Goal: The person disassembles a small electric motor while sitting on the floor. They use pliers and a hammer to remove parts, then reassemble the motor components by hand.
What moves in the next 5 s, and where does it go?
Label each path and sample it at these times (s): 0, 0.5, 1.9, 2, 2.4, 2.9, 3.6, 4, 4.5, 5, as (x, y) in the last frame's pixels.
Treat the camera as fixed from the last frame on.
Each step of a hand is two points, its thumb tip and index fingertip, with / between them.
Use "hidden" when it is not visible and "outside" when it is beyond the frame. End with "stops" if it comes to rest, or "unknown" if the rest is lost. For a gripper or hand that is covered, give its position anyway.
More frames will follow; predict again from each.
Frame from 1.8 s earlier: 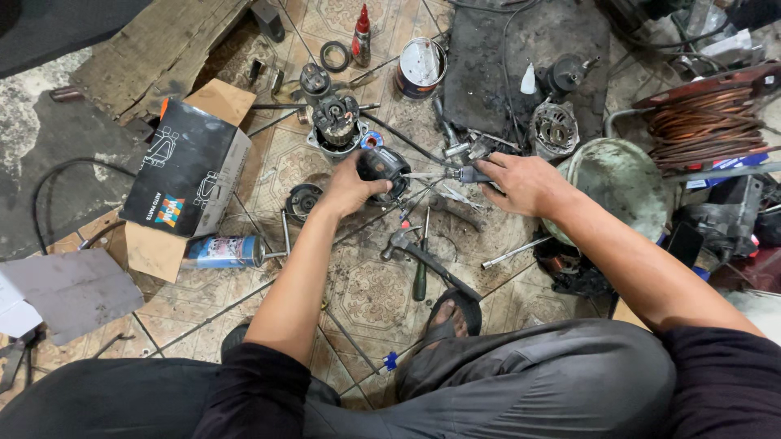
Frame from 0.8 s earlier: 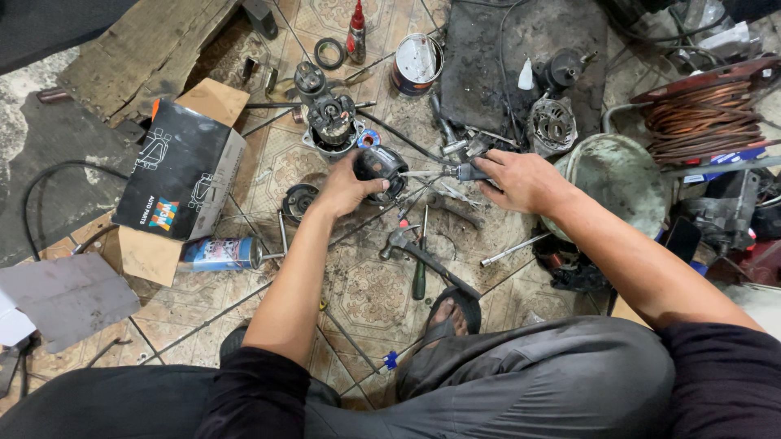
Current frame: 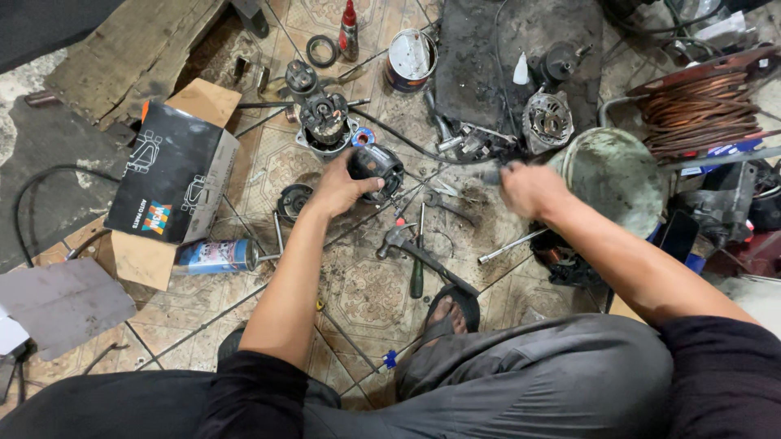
soldering iron: (491, 176) (447, 165) (422, 151) stops
dark field coil ring with metal tabs: hidden hidden (338, 229) (337, 236) (330, 206) (344, 190) (351, 163) (362, 166) (350, 163) (358, 169)
round metal brush holder plate: (323, 112) (323, 112) (323, 112) (323, 112) (323, 112) (326, 110) (324, 110) (323, 107) (364, 110) (375, 130)
left hand: (383, 184)/(362, 149) (361, 187)/(360, 139) (358, 246)/(318, 218) (359, 249)/(312, 221) (351, 222)/(306, 196) (364, 208)/(314, 171) (369, 182)/(328, 148) (376, 189)/(331, 145) (370, 188)/(318, 143) (353, 178)/(307, 129)
right hand: (498, 177)/(506, 166) (454, 182)/(453, 166) (426, 173)/(423, 136) (425, 177)/(418, 143) (402, 188)/(398, 150) (328, 140)/(319, 78) (335, 131)/(305, 69) (329, 129)/(305, 65) (355, 135)/(356, 63) (385, 130)/(377, 130)

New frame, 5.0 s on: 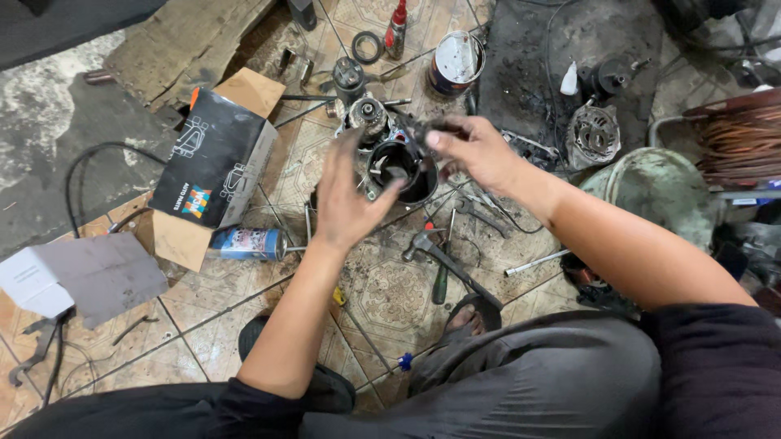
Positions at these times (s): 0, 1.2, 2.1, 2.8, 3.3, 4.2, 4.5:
round metal brush holder plate: (419, 134) (390, 109) (394, 123) (394, 113) (391, 114) (410, 115) (411, 113)
small silver pliers: hidden hidden (484, 201) (484, 201) (484, 201) (497, 191) (501, 188)
left hand: (396, 183)/(356, 130) (383, 60)/(421, 90) (385, 88)/(427, 109) (384, 66)/(420, 88) (386, 72)/(424, 102) (403, 76)/(434, 92) (402, 76)/(435, 92)
right hand: (434, 138)/(423, 135) (433, 143)/(442, 118) (431, 206)/(443, 206) (489, 140)/(487, 125) (429, 210)/(435, 203) (479, 217)/(490, 214) (489, 197)/(492, 194)

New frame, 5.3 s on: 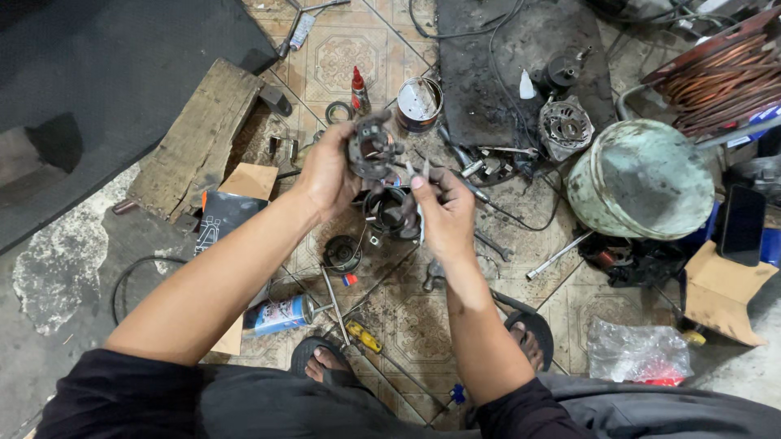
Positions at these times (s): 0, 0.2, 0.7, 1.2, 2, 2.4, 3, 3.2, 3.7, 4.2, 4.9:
round metal brush holder plate: (371, 149) (374, 156) (379, 172) (380, 177) (389, 182) (398, 187) (390, 184) (380, 187) (388, 193) (387, 195) (366, 179)
small silver pliers: (420, 183) (411, 179) (409, 183) (412, 183) (426, 189) (427, 187) (463, 192) (495, 171) (414, 191) (406, 192) (458, 226)
left hand: (350, 122)/(386, 123) (351, 120)/(386, 125) (364, 142)/(399, 146) (371, 138)/(398, 157) (375, 148)/(404, 161) (385, 159)/(411, 167) (382, 146)/(404, 158) (366, 146)/(403, 164) (378, 166)/(390, 184) (378, 164)/(384, 184) (353, 153)/(382, 162)
right hand: (415, 180)/(412, 179) (407, 182)/(405, 179) (403, 185)/(407, 180) (401, 186)/(405, 172) (410, 189)/(411, 177) (417, 192)/(414, 179) (453, 185)/(433, 182) (472, 164)/(475, 159) (390, 203)/(408, 174) (390, 204)/(405, 176) (452, 235)/(466, 226)

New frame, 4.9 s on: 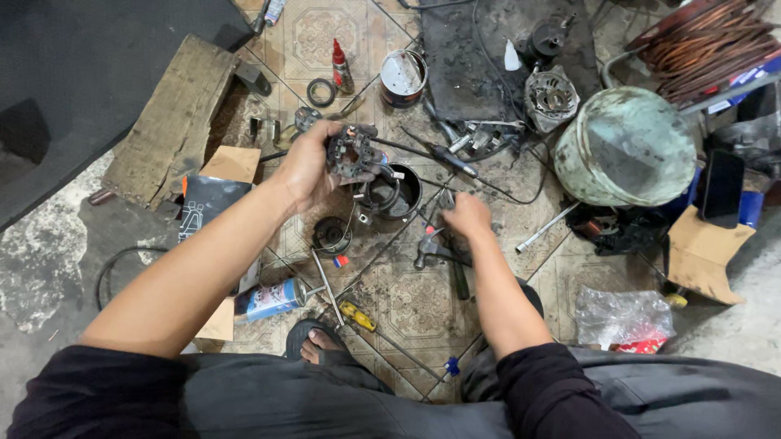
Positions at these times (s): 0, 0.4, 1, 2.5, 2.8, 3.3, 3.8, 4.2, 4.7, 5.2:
round metal brush holder plate: (351, 152) (325, 141) (342, 164) (353, 171) (351, 164) (337, 172) (334, 178) stops
left hand: (337, 126)/(367, 134) (304, 112)/(345, 118) (327, 130)/(357, 139) (362, 155)/(357, 129) (367, 166)/(359, 133) (352, 176)/(341, 139) (347, 183)/(338, 148) (352, 185)/(345, 149) (349, 184)/(343, 149) (349, 190)/(342, 152)
right hand: (441, 210)/(455, 201) (414, 209)/(423, 202) (415, 199)/(421, 197) (351, 209)/(370, 196) (360, 199)/(368, 185) (357, 205)/(368, 188) (359, 204)/(365, 191) stops

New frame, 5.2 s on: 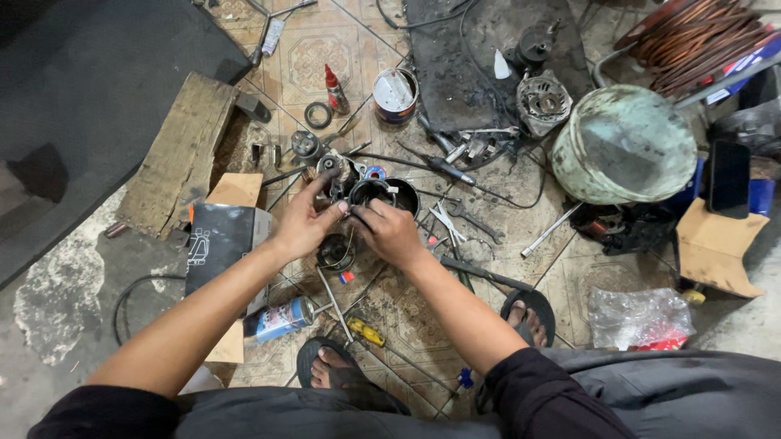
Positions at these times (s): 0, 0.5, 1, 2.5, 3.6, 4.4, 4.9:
left hand: (344, 208)/(335, 171) (343, 205)/(334, 173) (344, 210)/(335, 173) (344, 216)/(326, 192) (323, 190)/(333, 195) stops
right hand: (351, 221)/(356, 209) (354, 223)/(356, 208) (353, 220)/(354, 201) (365, 199)/(362, 188) (348, 225)/(353, 209) stops

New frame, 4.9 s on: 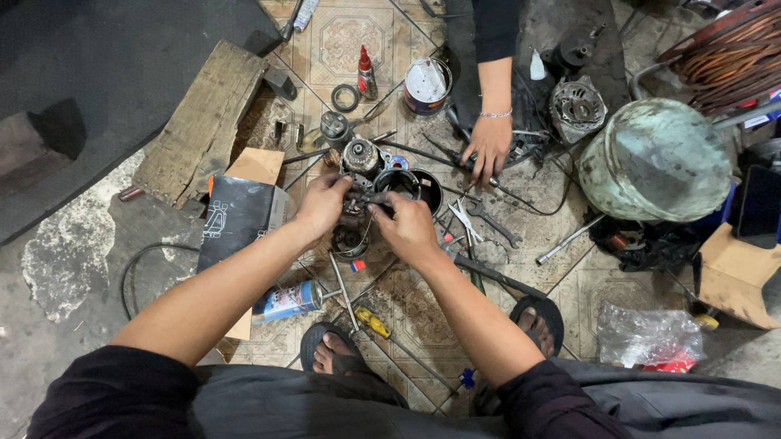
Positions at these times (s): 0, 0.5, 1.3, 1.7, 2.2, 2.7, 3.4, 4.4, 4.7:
small silver pliers: (465, 219) (465, 219) (465, 219) (465, 219) (461, 210) (474, 150) (376, 208) (385, 198) (461, 179)
left hand: (348, 176)/(356, 183) (353, 172)/(359, 180) (368, 210)/(348, 171) (371, 211)/(354, 161) (367, 210)/(349, 172) (368, 213)/(352, 168) (364, 213)/(349, 167) stops
right hand: (372, 209)/(375, 199) (370, 207)/(376, 199) (391, 204)/(385, 194) (472, 195)/(480, 194) (458, 217)/(474, 215) (468, 159)/(474, 148) (371, 219)/(374, 209) (382, 205)/(380, 197) (437, 178)/(460, 165)

